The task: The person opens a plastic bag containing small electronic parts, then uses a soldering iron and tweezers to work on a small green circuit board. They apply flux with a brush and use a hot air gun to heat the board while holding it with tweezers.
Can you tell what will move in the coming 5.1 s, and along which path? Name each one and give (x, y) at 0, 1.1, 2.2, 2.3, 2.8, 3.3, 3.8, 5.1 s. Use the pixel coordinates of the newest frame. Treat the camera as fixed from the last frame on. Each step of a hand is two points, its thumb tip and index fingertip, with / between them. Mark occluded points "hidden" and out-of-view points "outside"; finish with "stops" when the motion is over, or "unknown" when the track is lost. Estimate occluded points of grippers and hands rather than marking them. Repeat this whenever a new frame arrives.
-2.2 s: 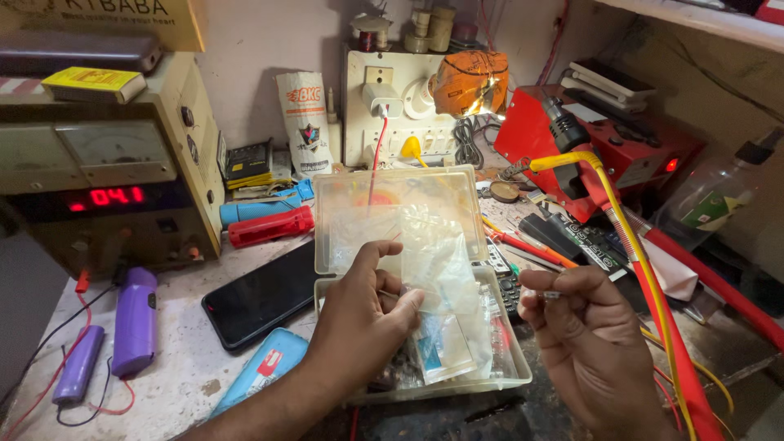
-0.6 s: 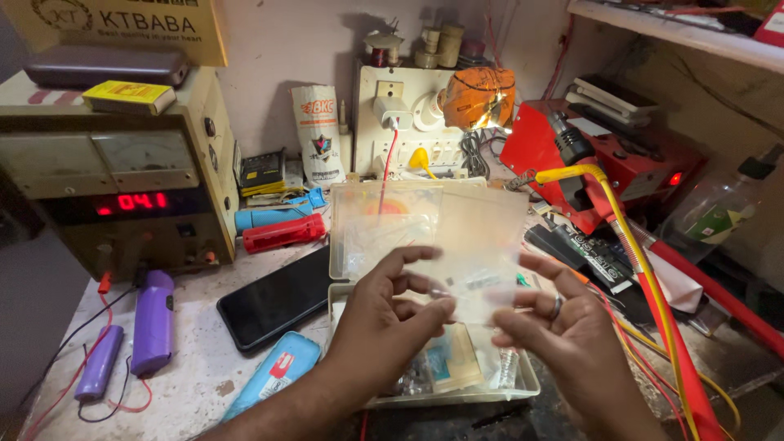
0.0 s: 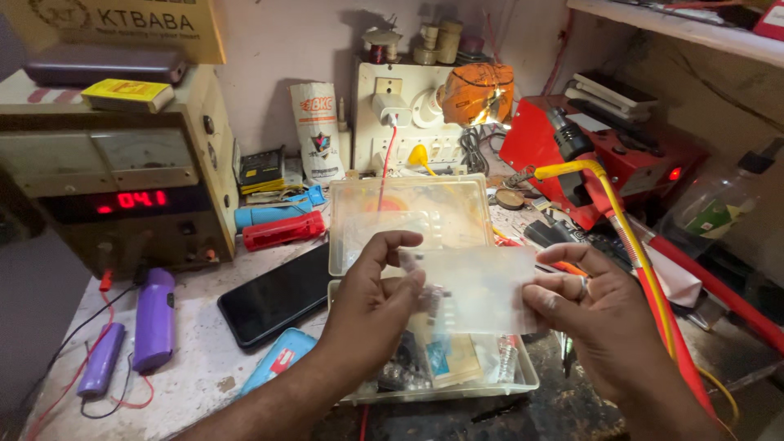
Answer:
clear zip bag of small parts: (472, 290) (471, 307) (471, 309) (468, 310) (472, 312) (467, 298) (432, 255) (420, 306)
left hand: (420, 280)/(420, 245) (425, 282)/(430, 259) (435, 294)/(434, 270) (427, 284)/(427, 262) (433, 293)/(430, 288) (426, 283)/(419, 256) (423, 283)/(409, 254) (432, 368)/(409, 267)
right hand: (540, 292)/(545, 264) (522, 310)/(504, 301) (509, 294)/(501, 308) (504, 315)/(494, 307) (477, 311)/(469, 310) (471, 296)/(464, 294) (556, 314)/(557, 297) outside/(431, 440)

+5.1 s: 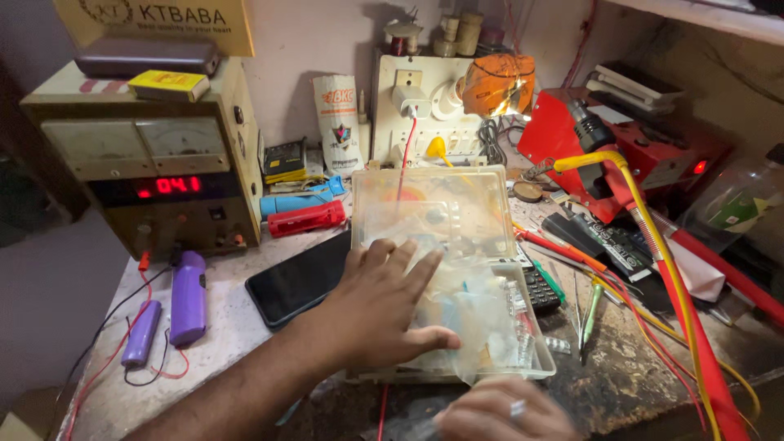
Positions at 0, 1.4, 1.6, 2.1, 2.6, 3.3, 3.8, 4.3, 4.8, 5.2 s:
translucent plastic parts box: (443, 276) (453, 284) (456, 280) (449, 281) (455, 285) (465, 266) (476, 248) (505, 286) (501, 237) (505, 228)
clear zip bag of small parts: (443, 288) (471, 329) (472, 340) (432, 340) (463, 365) (485, 341) (464, 300) hidden hidden hidden
clear bag with black part: (423, 416) (446, 198) (468, 290) (459, 301) (500, 306) (500, 306) (500, 306) hidden hidden hidden
left hand: (456, 346)/(434, 249) (471, 329)/(419, 291) (472, 321)/(417, 289) (391, 238)/(357, 209) (388, 253)/(374, 226) (427, 246)/(405, 203) (426, 274)/(427, 211) (394, 265)/(421, 221) (392, 210)/(376, 176) (446, 241)/(427, 213)
right hand: (464, 438)/(454, 413) (473, 209)/(478, 200) (509, 299)/(505, 276) (456, 379)/(457, 340) (506, 417)/(561, 309) (501, 375)/(519, 291) (519, 338)/(518, 297) (588, 308)/(568, 279) (632, 306)/(621, 198) (601, 255)/(591, 216)

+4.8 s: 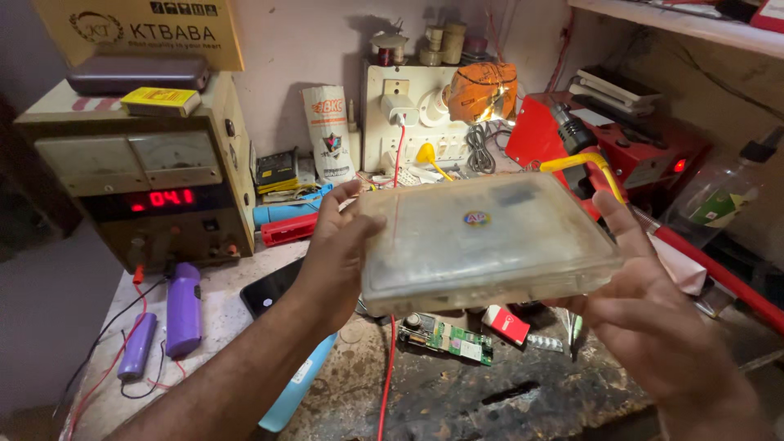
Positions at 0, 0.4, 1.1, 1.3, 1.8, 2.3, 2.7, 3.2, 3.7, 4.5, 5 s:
translucent plastic parts box: (484, 241) (489, 233) outside hidden hidden hidden hidden hidden hidden hidden hidden
small strip of components: (544, 342) (544, 342) (544, 342) (544, 342) (544, 342) (536, 336) (514, 321) (476, 324) (480, 328) (470, 326) (486, 311)
green circuit board: (448, 341) (448, 341) (448, 341) (448, 341) (476, 337) (476, 332) stops
left hand: (378, 218)/(363, 185) (431, 247)/(414, 220) (423, 306)/(429, 283) (438, 343)/(447, 317) (457, 345)/(457, 324) (460, 339)/(459, 315) (475, 332)/(479, 294) (464, 322)/(467, 314) (471, 322)/(473, 331) (459, 324)/(461, 329) (453, 320)/(457, 327)
right hand: (607, 305)/(596, 202) (581, 257)/(571, 219) outside outside outside (543, 343)/(545, 325) (510, 317)/(520, 313) (479, 340)/(492, 316) (477, 344)/(494, 314) (488, 332)/(489, 317) (489, 324)/(489, 312)

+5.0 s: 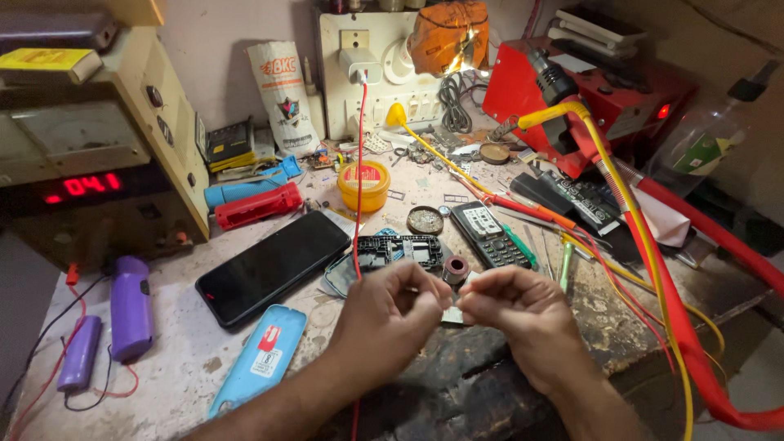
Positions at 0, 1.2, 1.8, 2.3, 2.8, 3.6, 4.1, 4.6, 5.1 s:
yellow soldering iron: (539, 118) (539, 118) (539, 118) (539, 118) (539, 118) (587, 212) (543, 212) (520, 223) (556, 216)
left hand: (432, 298)/(437, 304) (462, 328)/(460, 322) (448, 340)/(448, 332) (452, 341)/(443, 331) (457, 349)/(439, 325) (450, 274)/(474, 230) (476, 243)/(466, 229) (475, 261)/(463, 259) (421, 204)/(416, 205)
right hand: (471, 298)/(471, 284) (488, 346)/(481, 331) (582, 277)/(584, 265) (520, 301)/(525, 292) (531, 141)/(557, 126) (571, 215)/(591, 203) (517, 246)/(520, 233) (495, 259)/(507, 247) (520, 240)/(532, 226)

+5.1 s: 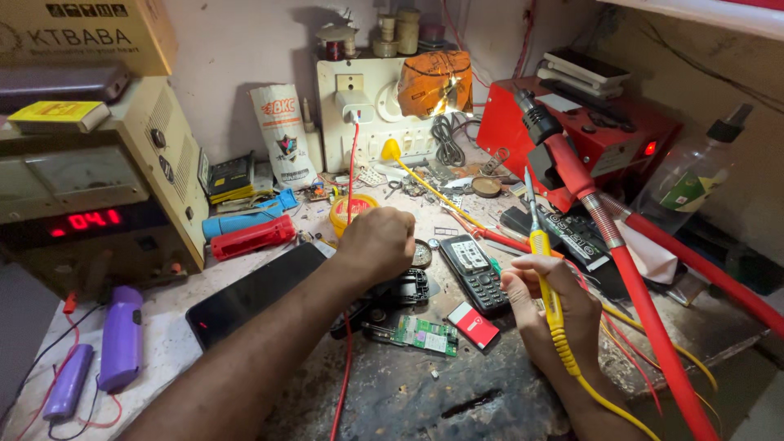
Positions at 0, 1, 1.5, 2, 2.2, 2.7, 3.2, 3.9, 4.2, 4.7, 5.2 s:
yellow soldering iron: (541, 251) (425, 202) (460, 193) (449, 191) (449, 192) (448, 191) (449, 193) (450, 199) (458, 204) (587, 287) (566, 328)
left hand: (411, 237)/(407, 238) (403, 232)/(394, 232) (415, 228)/(408, 225) (425, 251)/(414, 223) (427, 259)/(417, 226) (424, 257)/(417, 229) (423, 248)/(411, 226) (419, 222)/(410, 219) (430, 239)/(418, 228) (423, 361)/(414, 358) (421, 373)/(417, 372)
right hand: (506, 275)/(518, 261) (422, 233)/(411, 214) (432, 253)/(442, 197) (427, 261)/(436, 202) (424, 259)/(436, 202) (423, 259)/(436, 202) (426, 262)/(437, 204) (430, 261)/(433, 207) (436, 222)/(437, 180) (628, 290)/(595, 286) (592, 316)/(570, 324)

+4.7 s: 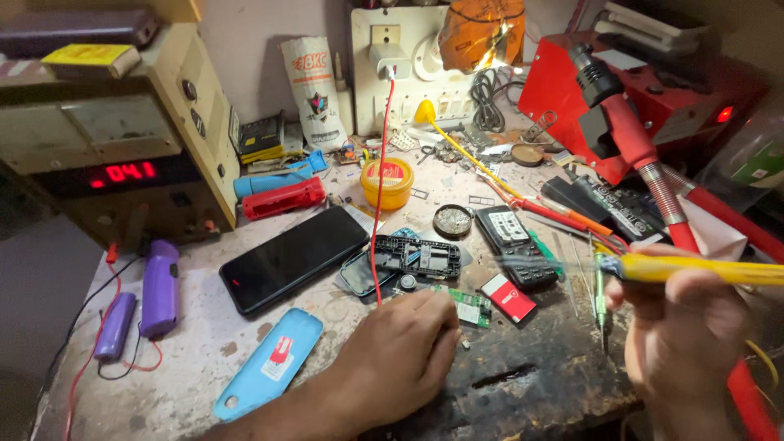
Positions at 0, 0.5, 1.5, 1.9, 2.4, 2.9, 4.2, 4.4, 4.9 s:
yellow soldering iron: (649, 267) (624, 310) (602, 312) (597, 313) (603, 310) (597, 312) (604, 309) (580, 284) (567, 289)
left hand: (455, 335)/(445, 330) (451, 347)/(447, 344) (452, 341)/(445, 342) (450, 342)/(443, 346) (449, 343)/(442, 347) (449, 344)/(440, 350) (445, 346)/(439, 352) stops
right hand: (696, 273)/(652, 266) (649, 299)/(619, 306) (626, 293)/(600, 304) (619, 297)/(594, 307) (629, 295)/(602, 306) (621, 294)/(597, 305) (636, 291)/(610, 302) (606, 266)/(583, 270) (588, 266)/(569, 278)

